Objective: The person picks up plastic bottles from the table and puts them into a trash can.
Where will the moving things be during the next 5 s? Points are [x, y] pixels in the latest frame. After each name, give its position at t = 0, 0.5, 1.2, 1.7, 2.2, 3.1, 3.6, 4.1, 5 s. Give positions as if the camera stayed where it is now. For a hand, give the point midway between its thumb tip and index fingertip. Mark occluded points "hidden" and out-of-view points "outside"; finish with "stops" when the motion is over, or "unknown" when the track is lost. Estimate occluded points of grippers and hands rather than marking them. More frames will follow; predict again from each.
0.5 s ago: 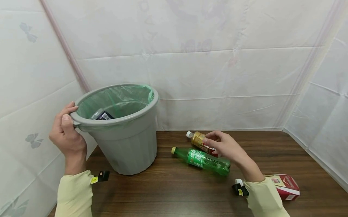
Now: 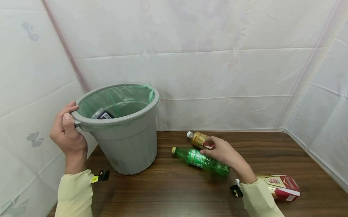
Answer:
green soda bottle with yellow cap: [201, 160] [201, 159] [201, 160] [201, 160] [201, 161] [200, 161] [199, 158] [197, 157] [194, 155]
right hand: [198, 148] [196, 156] [196, 161] [197, 161] [196, 162] [196, 161] [194, 157] [193, 155] [191, 151]

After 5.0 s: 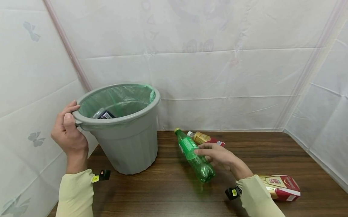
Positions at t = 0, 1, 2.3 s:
green soda bottle with yellow cap: [194, 155] [193, 141] [188, 122]
right hand: [192, 151] [191, 138] [185, 118]

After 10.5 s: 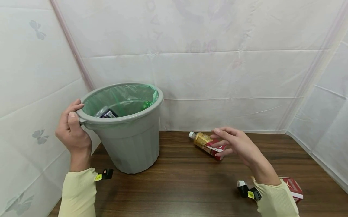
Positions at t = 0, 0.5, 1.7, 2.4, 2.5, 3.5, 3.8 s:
right hand: [209, 132] [210, 132] [206, 134] [205, 139] stops

